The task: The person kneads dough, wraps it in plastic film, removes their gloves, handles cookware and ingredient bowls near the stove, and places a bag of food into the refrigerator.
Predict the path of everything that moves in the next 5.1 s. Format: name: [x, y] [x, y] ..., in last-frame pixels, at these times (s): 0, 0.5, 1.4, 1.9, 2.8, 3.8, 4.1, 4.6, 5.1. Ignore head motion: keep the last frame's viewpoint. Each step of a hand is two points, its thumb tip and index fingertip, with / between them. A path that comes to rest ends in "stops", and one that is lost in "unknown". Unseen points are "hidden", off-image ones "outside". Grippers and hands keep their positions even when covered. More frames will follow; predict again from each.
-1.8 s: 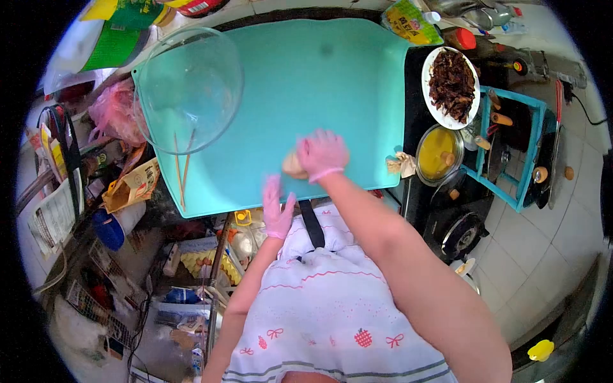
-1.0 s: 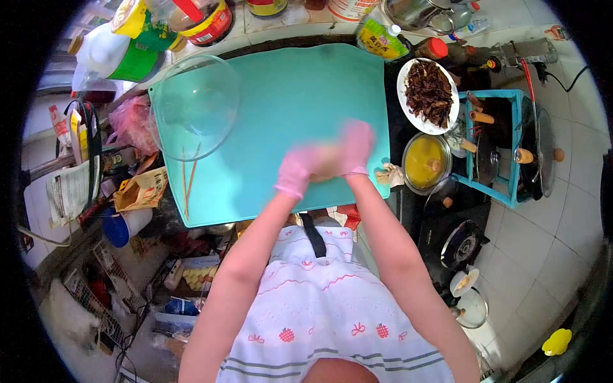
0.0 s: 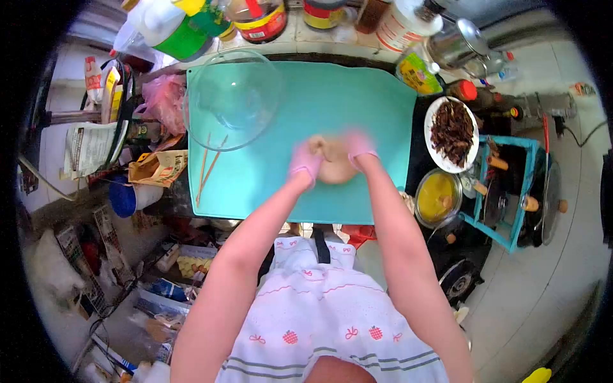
ball of pale dough: [334, 161] [330, 176] [339, 153] [350, 167] [355, 148] [349, 147] [350, 142] [356, 151] [358, 143]
left hand: [324, 153]/[322, 145] [311, 201]/[322, 192] [328, 152]/[319, 140] [343, 162]/[350, 149] [339, 104]/[338, 89] [304, 139]/[294, 116] [336, 125]/[327, 109] [384, 142]/[387, 119] [371, 107]/[360, 90]
right hand: [341, 135]/[341, 136] [338, 161]/[340, 155] [364, 123]/[362, 118] [363, 146]/[356, 145] [388, 138]/[390, 124] [354, 127]/[370, 110] [341, 118]/[354, 96] [410, 170]/[418, 157] [356, 166]/[359, 159]

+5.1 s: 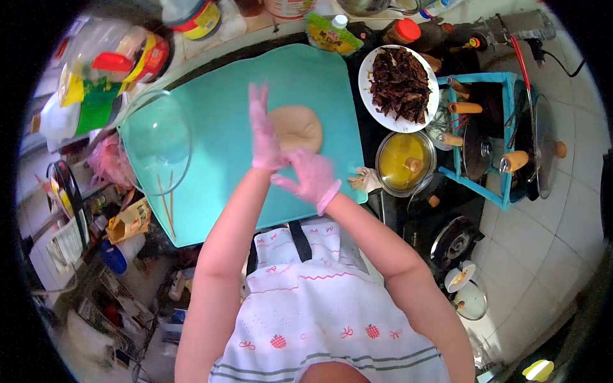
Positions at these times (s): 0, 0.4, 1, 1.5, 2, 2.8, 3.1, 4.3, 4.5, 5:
ball of pale dough: [296, 131] [296, 131] [285, 139] [281, 136] [301, 136] [291, 130] [292, 131] [282, 170] [277, 178] [223, 154]
left hand: [267, 105]/[258, 86] [258, 173]/[259, 160] [292, 195]/[292, 197] [262, 161]/[263, 151] [295, 100]/[286, 82] [289, 150]/[274, 110] [283, 127]/[271, 108] [272, 170]/[256, 164] [274, 192]/[257, 189] [216, 192]/[207, 185]
right hand: [280, 170]/[283, 160] [283, 166]/[275, 155] [270, 109]/[272, 87] [283, 112]/[291, 84] [333, 174]/[339, 155] [298, 150]/[295, 109] [301, 130]/[313, 99] [290, 174]/[305, 151] [280, 179]/[294, 154] [215, 134]/[216, 132]

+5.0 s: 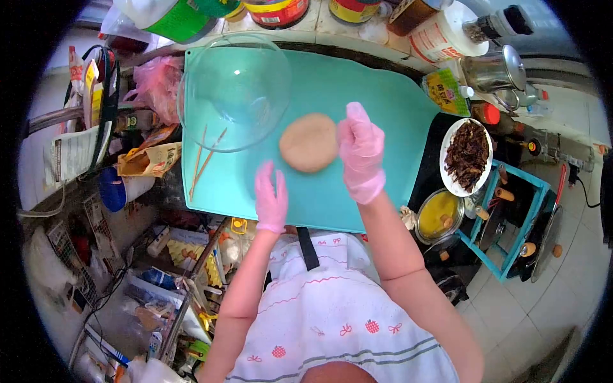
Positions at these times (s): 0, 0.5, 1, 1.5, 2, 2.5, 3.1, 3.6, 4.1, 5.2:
ball of pale dough: [309, 143] [309, 143] [377, 197] [342, 199] [361, 231] outside hidden hidden hidden [257, 305]
left hand: [282, 176]/[271, 164] [277, 159]/[262, 148] [380, 221]/[382, 210] [322, 188]/[317, 172] [353, 222]/[336, 191] unknown
right hand: [336, 126]/[333, 124] [355, 113]/[346, 121] [396, 165]/[370, 153] [369, 195]/[377, 177] [413, 241]/[405, 199] unknown

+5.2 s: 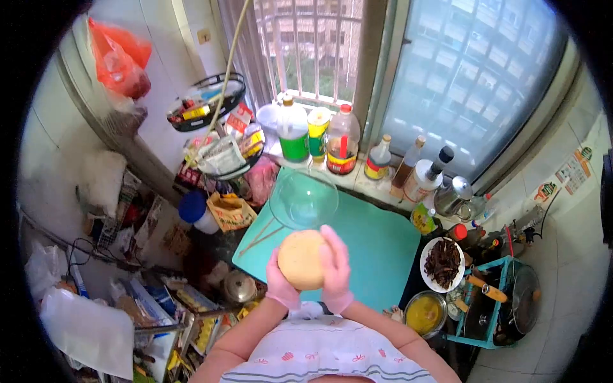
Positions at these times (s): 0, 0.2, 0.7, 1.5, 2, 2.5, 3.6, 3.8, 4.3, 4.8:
ball of pale dough: [305, 259] [294, 281] [299, 245] [267, 218] [302, 246] [302, 199] [301, 205] stops
left hand: [277, 248]/[297, 237] [274, 271]/[290, 264] [270, 229]/[288, 227] [199, 164]/[218, 127] [283, 233]/[285, 227] [282, 184]/[293, 189] [277, 198]/[281, 195] [282, 204]/[276, 190] [331, 282]/[321, 279] [303, 295]/[295, 299]
right hand: [324, 253]/[330, 233] [330, 260]/[325, 248] [318, 231]/[318, 221] [299, 189]/[266, 165] [317, 230]/[318, 228] [315, 181]/[316, 182] [277, 232]/[280, 228] [282, 254]/[285, 252] [324, 240]/[306, 241] [269, 261]/[272, 269]

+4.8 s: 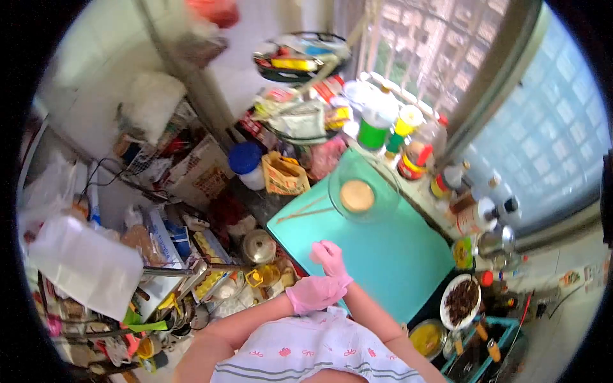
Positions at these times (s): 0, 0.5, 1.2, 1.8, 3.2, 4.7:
left hand: [344, 294]/[333, 295] [193, 250]/[190, 237] [149, 252]/[159, 262] [161, 251]/[168, 252] [175, 254]/[179, 257] [176, 249]/[177, 247]
right hand: [316, 245]/[316, 254] [153, 152]/[151, 153] [124, 112]/[123, 106] [123, 102]/[124, 100] [134, 113]/[136, 107] [130, 118]/[135, 112]

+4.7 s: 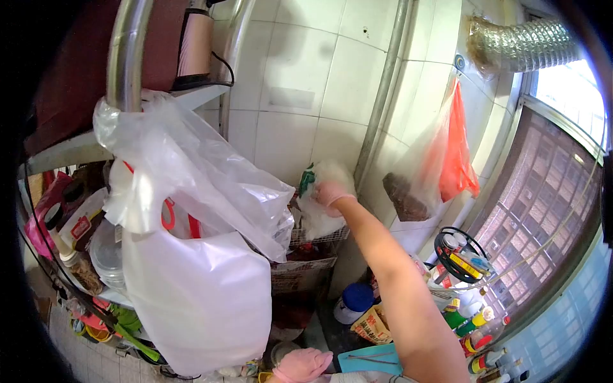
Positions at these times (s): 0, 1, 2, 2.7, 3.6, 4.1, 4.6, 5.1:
clear elastic plastic film cover: hidden [334, 171] [414, 334] [459, 375] [444, 382] outside outside outside
left hand: [332, 360]/[328, 357] [331, 361]/[324, 361] [408, 336]/[412, 326] [437, 358]/[437, 360] [432, 358]/[432, 366] [427, 357]/[426, 363] [403, 378]/[404, 379] [417, 364]/[411, 371]
right hand: [316, 200]/[320, 198] [335, 162]/[335, 163] [422, 333]/[421, 334] outside outside outside outside outside

